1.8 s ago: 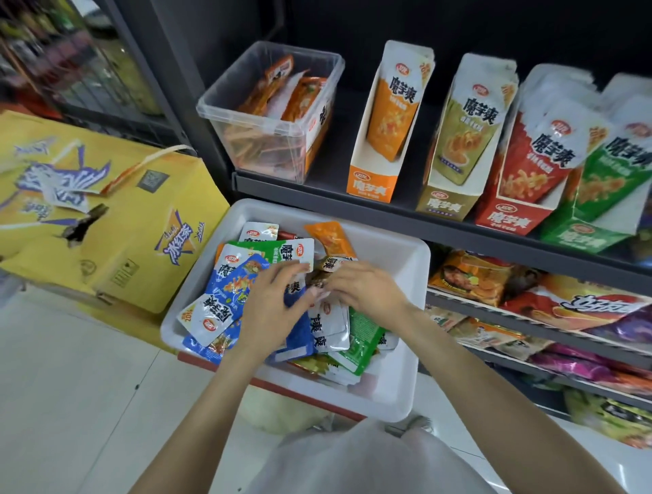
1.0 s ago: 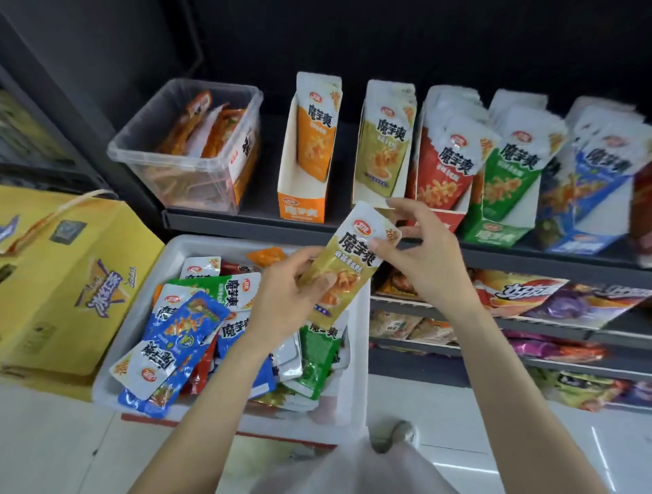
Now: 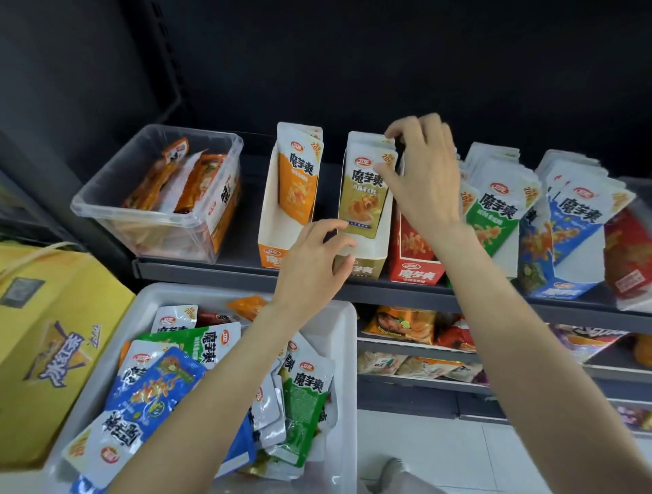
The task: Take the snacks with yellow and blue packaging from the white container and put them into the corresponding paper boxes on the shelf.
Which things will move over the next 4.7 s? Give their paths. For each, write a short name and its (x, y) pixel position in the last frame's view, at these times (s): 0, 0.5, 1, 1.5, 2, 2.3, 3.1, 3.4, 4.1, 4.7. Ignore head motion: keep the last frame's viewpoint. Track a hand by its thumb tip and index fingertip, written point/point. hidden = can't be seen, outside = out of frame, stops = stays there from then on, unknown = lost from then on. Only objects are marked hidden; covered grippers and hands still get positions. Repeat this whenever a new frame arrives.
blue snack packet: hidden hidden hidden (264, 398) (313, 358) (438, 293) (569, 221) (562, 220) stops
left hand: (349, 254)/(351, 242) (243, 368)/(238, 342) (250, 413)/(241, 365) (285, 431)/(267, 368) (320, 356)/(312, 336) (392, 299)/(387, 280) (551, 278)/(546, 270) (565, 278)/(561, 265) (259, 412)/(244, 382) (256, 447)/(249, 387)
right hand: (378, 163)/(394, 135) (271, 374)/(267, 347) (267, 376)/(262, 371) (283, 365)/(286, 362) (315, 320)/(318, 309) (469, 268)/(471, 268) (607, 204)/(622, 188) (632, 219)/outside (301, 396)/(290, 376) (302, 392)/(287, 363)

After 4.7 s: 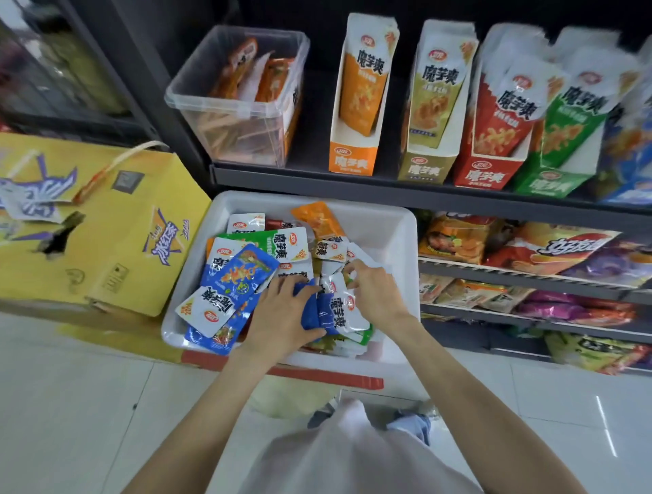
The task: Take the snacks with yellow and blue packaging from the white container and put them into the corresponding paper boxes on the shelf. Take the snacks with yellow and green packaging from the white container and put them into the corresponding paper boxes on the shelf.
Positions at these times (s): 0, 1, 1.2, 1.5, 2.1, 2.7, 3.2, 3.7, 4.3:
blue snack packet: (324, 306) (499, 225) (619, 197) outside (646, 134) stops
yellow snack packet: (326, 253) (326, 253) (326, 253) (326, 253) (326, 253) (326, 253) (327, 250) (365, 220) (450, 152)
left hand: (326, 327)/(317, 281) (499, 247)/(512, 233) (569, 216)/(582, 193) outside (646, 164)/(640, 140) (370, 263)/(361, 256) (310, 273)/(304, 247) (379, 255)/(366, 214) (407, 166)/(411, 128)
right hand: (364, 288)/(349, 264) (545, 224)/(550, 218) outside outside outside (422, 253)/(408, 247) (345, 249)/(337, 252) (390, 196)/(381, 191) (486, 121)/(497, 128)

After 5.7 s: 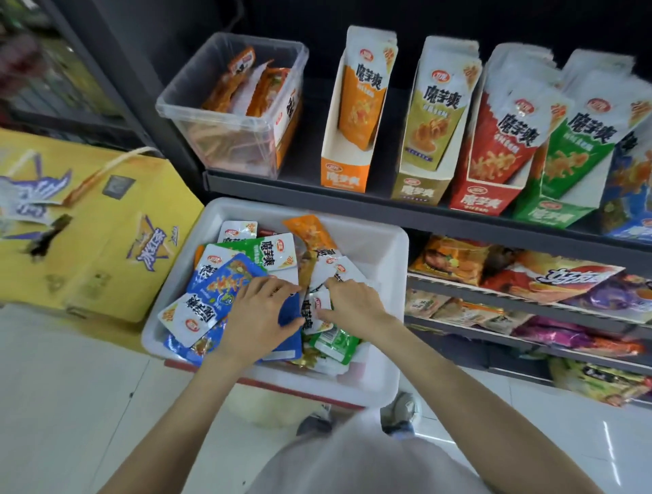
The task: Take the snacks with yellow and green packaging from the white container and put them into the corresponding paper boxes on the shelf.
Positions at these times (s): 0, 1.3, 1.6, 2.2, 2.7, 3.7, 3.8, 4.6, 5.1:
green snack packet: (318, 311) (601, 179) (641, 139) (588, 148) (588, 148) (588, 148) (588, 148) hidden hidden
green snack packet: (338, 341) (338, 341) (338, 341) (338, 341) (338, 341) (387, 243) (425, 230) (590, 154) (586, 155)
left hand: (299, 325)/(293, 294) (566, 176)/(569, 166) (632, 113)/(633, 95) (535, 148)/(535, 133) (318, 294)/(307, 287) (352, 245)/(365, 235) (385, 241)/(402, 228) (592, 157)/(595, 101) (567, 171)/(571, 157)
right hand: (317, 303)/(330, 285) (649, 185)/outside outside (611, 174)/(610, 168) (355, 290)/(335, 274) (421, 226)/(426, 214) (459, 215)/(460, 206) (636, 124)/(644, 130) (619, 176)/(627, 175)

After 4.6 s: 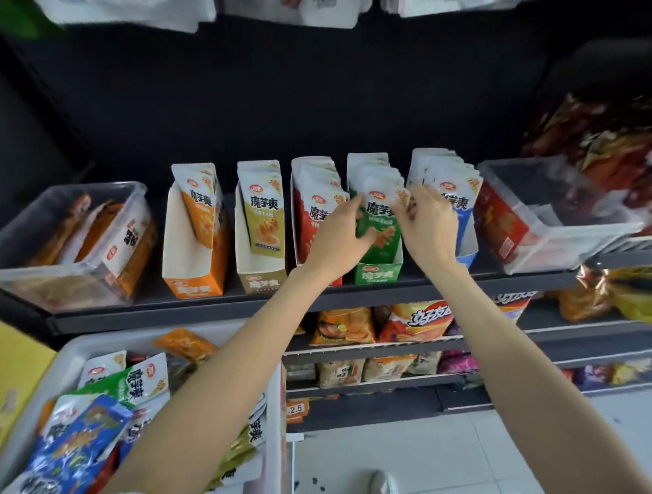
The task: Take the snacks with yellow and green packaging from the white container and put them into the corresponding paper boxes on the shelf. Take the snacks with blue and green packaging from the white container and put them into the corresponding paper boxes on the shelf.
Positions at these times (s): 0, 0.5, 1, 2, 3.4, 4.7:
blue snack packet: (141, 428) (141, 428) (141, 428) (198, 378) (464, 209) hidden
left hand: (376, 228)/(364, 189) (346, 250)/(350, 237) (175, 410)/(158, 401) (213, 371)/(210, 350) (451, 221)/(445, 186) (132, 417)/(124, 395)
right hand: (397, 199)/(406, 201) (377, 247)/(386, 243) (208, 397)/(201, 382) (240, 341)/(248, 336) (496, 204)/(501, 195) (173, 386)/(169, 388)

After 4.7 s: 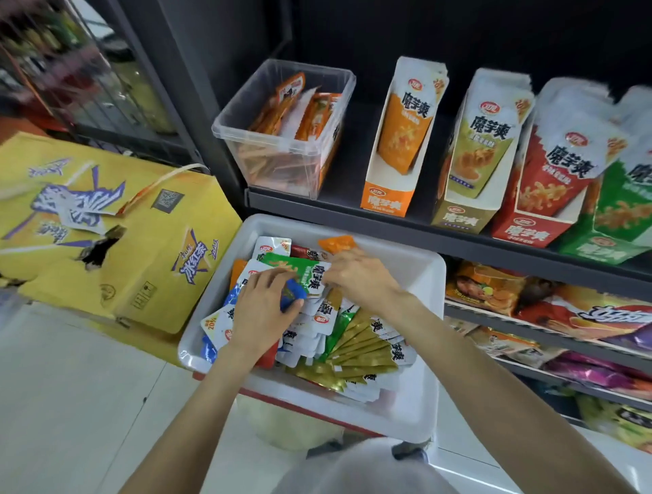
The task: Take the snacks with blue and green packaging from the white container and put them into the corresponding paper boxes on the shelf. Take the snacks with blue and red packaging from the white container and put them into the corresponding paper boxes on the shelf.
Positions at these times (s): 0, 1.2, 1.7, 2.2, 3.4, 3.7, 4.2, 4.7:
green snack packet: (297, 271) (548, 260) outside (635, 195) stops
blue snack packet: (239, 311) (239, 311) (239, 311) (239, 311) (297, 304) (351, 281) (460, 288) outside
left hand: (299, 299)/(292, 277) (532, 274)/(549, 269) (619, 238)/(616, 222) (619, 233)/(612, 225) (282, 314)/(290, 277) (326, 296)/(313, 274) (437, 300)/(443, 275) outside
right hand: (334, 286)/(331, 286) (591, 275)/(594, 258) outside outside (303, 305)/(312, 278) (358, 291)/(369, 293) (508, 272)/(532, 251) outside

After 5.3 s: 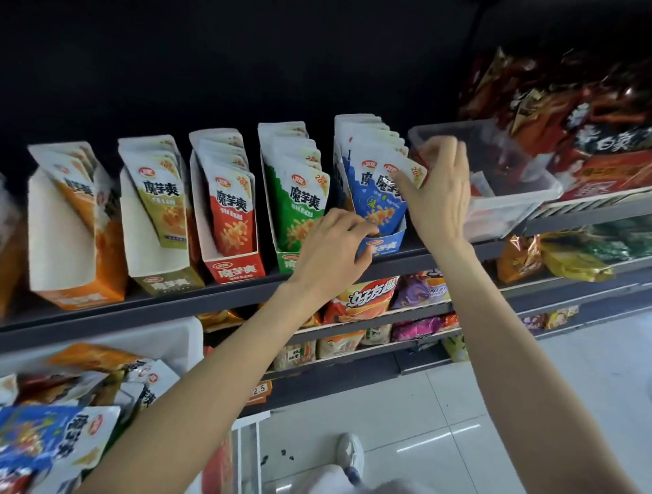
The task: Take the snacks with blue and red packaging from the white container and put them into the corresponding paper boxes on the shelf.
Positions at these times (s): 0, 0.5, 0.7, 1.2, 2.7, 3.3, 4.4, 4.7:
blue snack packet: (51, 436) (51, 436) (51, 436) (69, 422) (376, 194) (385, 208) stops
blue snack packet: outside outside outside outside outside outside outside (14, 439)
left hand: (369, 243)/(371, 230) (135, 336)/(149, 325) (71, 430)/(67, 398) (37, 440)/(30, 414) (364, 239)/(364, 238) (262, 269)/(272, 268) outside outside
right hand: (396, 172)/(425, 153) (207, 354)/(200, 345) (116, 416)/(114, 399) (68, 414)/(62, 407) (392, 186)/(398, 177) (324, 268)/(326, 255) (43, 451)/(51, 436) (24, 422)/(51, 367)

